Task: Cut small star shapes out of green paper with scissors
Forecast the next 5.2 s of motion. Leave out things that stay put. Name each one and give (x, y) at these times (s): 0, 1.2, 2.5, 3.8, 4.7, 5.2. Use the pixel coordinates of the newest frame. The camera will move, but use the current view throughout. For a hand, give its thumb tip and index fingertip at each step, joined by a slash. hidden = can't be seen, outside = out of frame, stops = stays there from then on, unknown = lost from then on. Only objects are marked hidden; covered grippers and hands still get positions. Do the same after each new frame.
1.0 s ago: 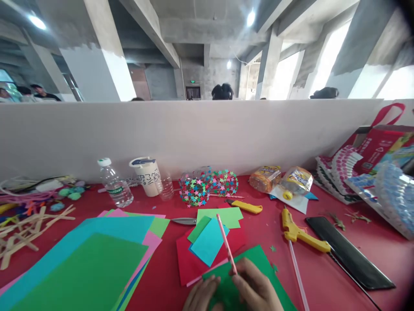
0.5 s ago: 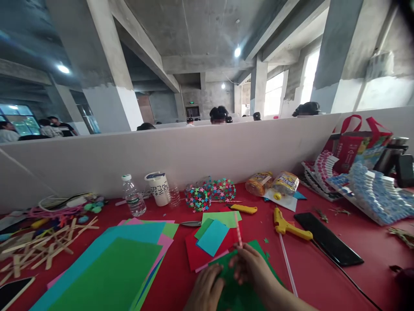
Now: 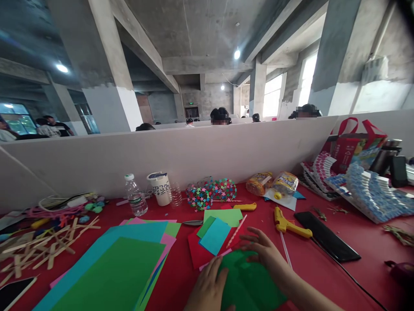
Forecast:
yellow and red handled scissors: (197, 223) (206, 222) (228, 232) (257, 247) (249, 282) (251, 283)
green paper sheet: (249, 283) (249, 283) (249, 283) (251, 298) (198, 214) (218, 220)
stack of small colored papers: (215, 236) (218, 243) (213, 233) stops
left hand: (231, 310)/(230, 272) (202, 273)/(210, 237) (231, 233)/(234, 234) (223, 296)/(224, 264) (196, 247)/(182, 237) (209, 250)/(204, 243)
right hand: (248, 245)/(244, 231) (217, 221)/(216, 215) (242, 241)/(239, 233) (272, 260)/(268, 252) (254, 305)/(260, 304) (249, 306)/outside

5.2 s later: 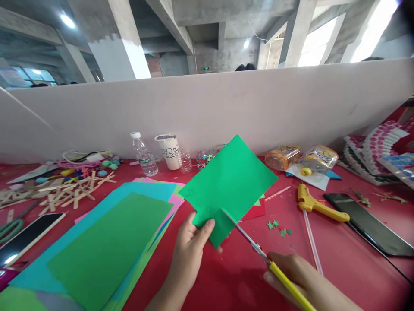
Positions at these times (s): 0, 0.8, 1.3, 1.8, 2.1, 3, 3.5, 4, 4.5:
yellow and red handled scissors: (265, 257) (261, 255) (258, 260) (261, 257) (260, 254) (312, 209) (311, 210) (295, 215) (287, 215)
green paper sheet: (228, 187) (250, 210) (248, 224) (251, 228) (233, 252) (275, 211) (273, 210) (262, 221) (257, 216)
green paper rectangle: hidden hidden hidden hidden (254, 201) (247, 194) (239, 196) (163, 205) (162, 208)
stack of small colored papers: (254, 209) (254, 209) (254, 209) (254, 209) (254, 209) (254, 209) (254, 209) (254, 209) (231, 221)
left hand: (217, 217)/(210, 208) (236, 239)/(236, 235) (223, 224)/(228, 216) (231, 231)/(236, 224) (229, 229)/(232, 228) (243, 218)/(244, 202) (231, 204)/(238, 205) (166, 224)/(164, 214) (220, 247)/(228, 236)
right hand: (259, 279)/(279, 293) (255, 272)/(261, 289) (254, 278)/(260, 298) (253, 270)/(263, 296) (251, 263)/(271, 288) (288, 213)/(289, 215) (287, 214)/(290, 216) (277, 225)/(278, 224) (271, 227)/(272, 217)

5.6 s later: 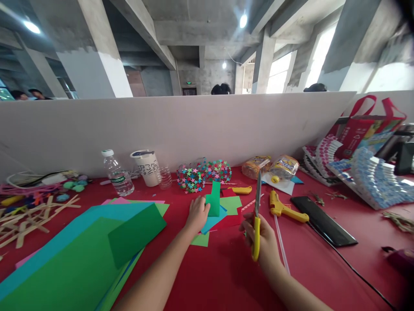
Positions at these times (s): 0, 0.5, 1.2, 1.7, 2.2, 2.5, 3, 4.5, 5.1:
yellow and red handled scissors: (257, 216) (259, 215) (261, 209) (257, 216) (268, 207) (225, 212) (231, 233) (232, 242) (231, 244)
green paper sheet: (213, 200) (193, 236) (201, 224) (215, 224) (220, 225) (203, 218) (205, 217) (196, 210) (196, 210)
stack of small colored papers: (216, 218) (197, 264) outside stops
left hand: (210, 202)/(211, 203) (183, 242)/(184, 233) (197, 236)/(193, 226) (205, 232)/(202, 224) (217, 236)/(214, 239) (204, 228)/(201, 229) (200, 225)/(196, 226) (192, 219)/(188, 225) (189, 220)/(187, 227)
right hand: (243, 219)/(246, 219) (246, 218)/(249, 217) (248, 216)/(250, 214) (244, 222)/(245, 222) (253, 210)/(252, 220) (230, 228)/(233, 227) (226, 240)/(237, 242) (227, 253)/(244, 258) (225, 258)/(244, 265)

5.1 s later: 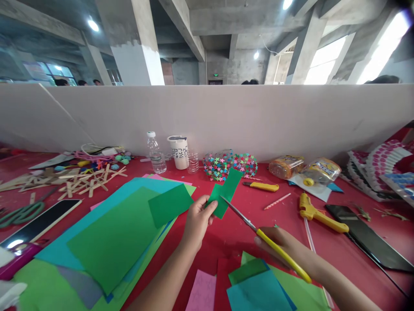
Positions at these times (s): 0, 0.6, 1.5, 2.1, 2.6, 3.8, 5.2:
yellow and red handled scissors: (258, 232) (259, 237) stops
green paper sheet: (225, 194) (224, 197) (227, 202) (231, 206) (232, 207) (206, 189) (218, 194)
left hand: (219, 201)/(216, 207) (217, 205)/(215, 207) (221, 206)/(221, 212) (225, 210)/(224, 215) (226, 213)/(227, 216) (208, 199)/(204, 200) (220, 204)/(216, 207)
right hand: (252, 241)/(270, 253) (250, 245)/(268, 257) (247, 245)/(263, 264) (246, 248)/(264, 263) (246, 244)/(265, 261) (253, 249)/(265, 259) (248, 245)/(264, 263)

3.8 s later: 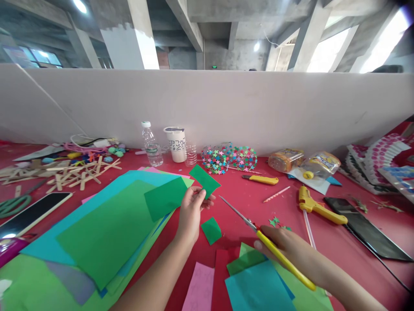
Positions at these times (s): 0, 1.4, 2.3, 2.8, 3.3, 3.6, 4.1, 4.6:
yellow and red handled scissors: (258, 232) (257, 231) (256, 232) (255, 235) (258, 232) (258, 231) (257, 231) (268, 216)
green paper sheet: (204, 181) (217, 185) (217, 186) (212, 185) (223, 191) (225, 193) (228, 197) (233, 209)
left hand: (207, 190)/(203, 192) (219, 196)/(215, 198) (218, 197)/(216, 200) (207, 192)/(203, 193) (216, 195)/(210, 193) (219, 196)/(213, 195) (222, 200)/(216, 197) (222, 207)/(221, 203)
right hand: (253, 241)/(264, 250) (248, 237)/(264, 254) (247, 239)/(264, 254) (249, 245)/(261, 255) (252, 243)/(266, 255) (250, 240)/(266, 255) (249, 242)/(264, 254) (258, 219)/(268, 236)

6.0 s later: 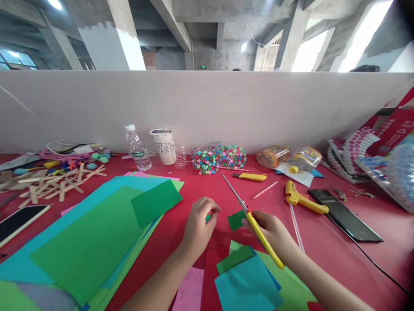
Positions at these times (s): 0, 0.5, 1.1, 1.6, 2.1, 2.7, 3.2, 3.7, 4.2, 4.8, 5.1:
yellow and red handled scissors: (248, 214) (249, 214) (247, 219) (247, 226) (244, 229) (243, 229) (246, 220) (250, 209) (247, 211) (252, 211) (245, 218)
green paper sheet: (236, 220) (240, 222) (215, 196) (200, 188) (212, 195) (214, 199) (199, 200) (228, 206) (224, 211) (236, 216) (233, 217)
tiny green paper piece: (208, 219) (196, 214) (196, 214) (196, 214) (196, 214) (196, 214) (196, 214) hidden hidden hidden hidden
tiny green paper square: hidden hidden hidden hidden hidden hidden (222, 212) (226, 210) (231, 209) hidden hidden
left hand: (214, 211)/(221, 210) (235, 232)/(237, 229) (213, 201)/(207, 197) (201, 196)/(194, 193) (210, 201)/(203, 199) (213, 205)/(208, 202) (205, 199)/(200, 200) (233, 205)/(229, 197) (225, 211)/(220, 210) (238, 221)/(233, 221) (235, 219)/(229, 222)
right hand: (242, 222)/(256, 231) (243, 219)/(257, 228) (241, 230)/(251, 230) (241, 238)/(258, 248) (236, 236)/(253, 249) (236, 235)/(251, 250) (241, 225)/(253, 235) (244, 213)/(257, 224) (243, 215)/(255, 223) (244, 222)/(249, 224) (244, 229)/(248, 228)

